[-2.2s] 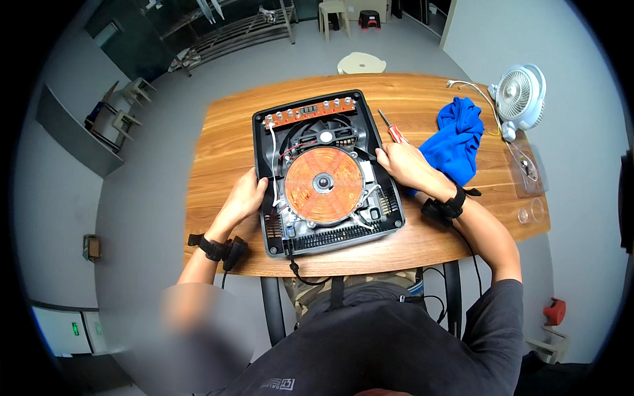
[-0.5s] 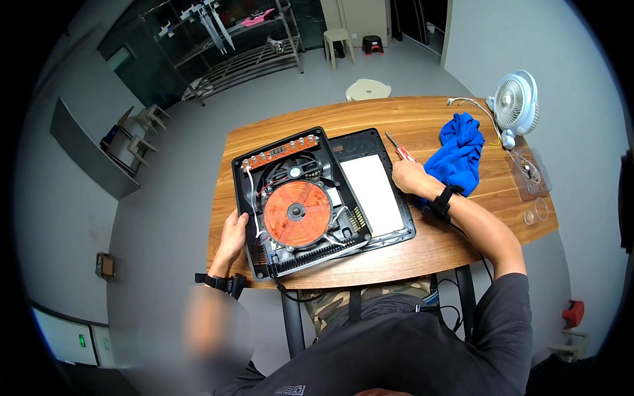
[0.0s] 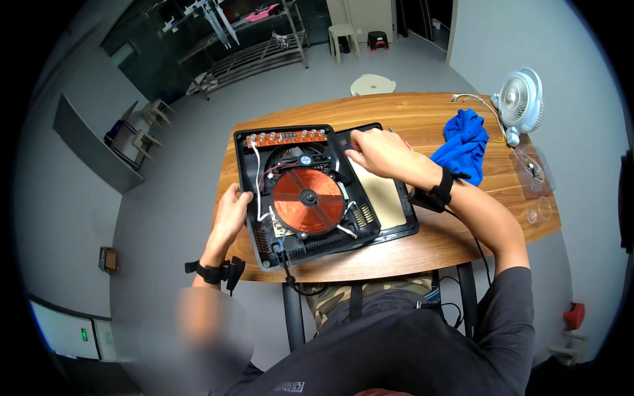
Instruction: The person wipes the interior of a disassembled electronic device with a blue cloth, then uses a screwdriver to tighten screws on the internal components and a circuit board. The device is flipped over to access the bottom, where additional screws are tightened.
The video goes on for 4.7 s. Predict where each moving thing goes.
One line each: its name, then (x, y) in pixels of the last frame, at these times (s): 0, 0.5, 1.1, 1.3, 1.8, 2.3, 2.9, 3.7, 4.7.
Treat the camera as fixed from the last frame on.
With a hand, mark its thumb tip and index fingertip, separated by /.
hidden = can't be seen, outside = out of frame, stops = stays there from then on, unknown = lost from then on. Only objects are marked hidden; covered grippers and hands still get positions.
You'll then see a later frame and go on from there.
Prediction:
black induction cooker housing with copper coil: (305, 195) (311, 203) (305, 207) (303, 206) (310, 177) (379, 146) (389, 147) (389, 147) (336, 177)
left hand: (248, 191)/(249, 193) (257, 178)/(249, 185) (258, 169)/(249, 176) (255, 164)/(246, 168) (275, 155)/(278, 164) (340, 159)/(335, 167) (345, 158)/(355, 167) (348, 142)/(358, 164) (291, 163)/(300, 175)
right hand: (350, 154)/(362, 150) (268, 192)/(288, 178) (254, 209)/(281, 204) (253, 209)/(280, 205) (293, 158)/(312, 167) (396, 114)/(412, 126) (416, 129)/(423, 120) (412, 136)/(426, 129) (366, 192)/(373, 179)

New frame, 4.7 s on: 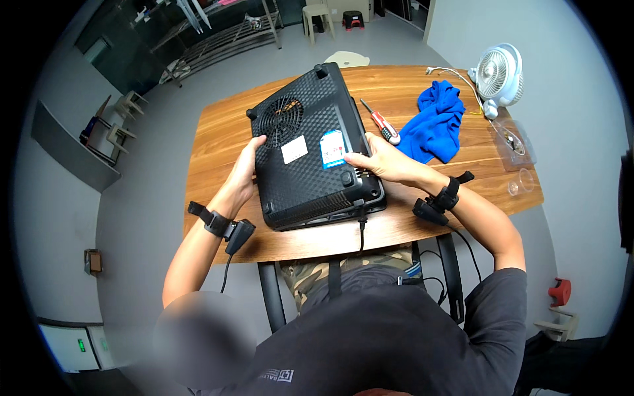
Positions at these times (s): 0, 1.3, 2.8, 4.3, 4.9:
black induction cooker housing with copper coil: (310, 147) (313, 157) (318, 157) stops
left hand: (264, 134)/(274, 148) (272, 150)/(267, 153) (275, 163)/(261, 154) (272, 167)/(257, 150) (284, 158)/(266, 136)
right hand: (341, 159)/(348, 147) (352, 161)/(353, 165) (358, 163)/(363, 167) (354, 168)/(375, 156) (343, 140)/(350, 112)

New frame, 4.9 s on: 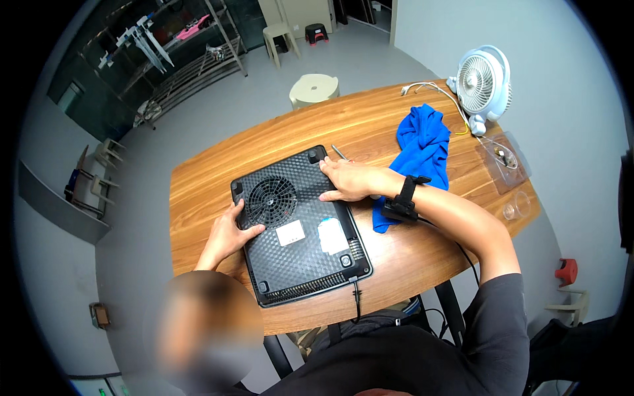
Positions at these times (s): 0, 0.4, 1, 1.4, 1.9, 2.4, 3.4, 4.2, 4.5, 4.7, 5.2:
red and white flag-pattern screwdriver: (340, 153) (340, 153) (361, 166) (364, 163) (353, 167) (331, 181) (283, 239) (286, 244) (287, 241) (288, 243) (284, 247)
small metal screw: hidden hidden hidden (226, 287) hidden hidden (237, 259) (245, 263) (243, 261) (246, 262) (249, 267)
left hand: (264, 229)/(241, 203) (264, 226)/(242, 199) (228, 249)/(221, 236) (225, 282)/(222, 275) (228, 280)/(224, 278) (225, 276)/(222, 275) (237, 264)/(234, 252) (247, 266)/(244, 256) (241, 266)/(240, 257) (243, 267)/(242, 258) (250, 271)/(247, 262)
right hand: (322, 198)/(325, 161) (325, 197)/(326, 160) (359, 171)/(362, 149) (371, 181)/(378, 166) (370, 185)/(370, 171) (352, 198)/(346, 181) (310, 246)/(295, 225) (315, 249)/(299, 229) (316, 246)/(299, 227) (317, 247)/(300, 227) (308, 247)/(296, 226)

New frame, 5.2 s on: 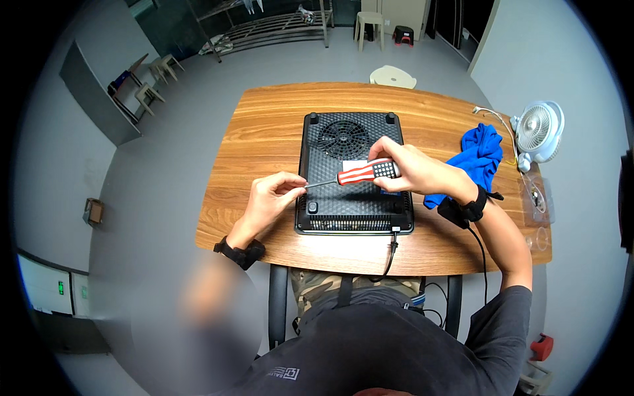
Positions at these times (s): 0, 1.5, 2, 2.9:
red and white flag-pattern screwdriver: (352, 176) (286, 205) (280, 201) hidden
left hand: (302, 191)/(303, 182) (286, 212)/(301, 209) (290, 213)/(296, 213) (289, 212)/(293, 207)
right hand: (378, 182)/(373, 160) (290, 214)/(290, 190) (275, 212)/(288, 184) (272, 202)/(278, 180)

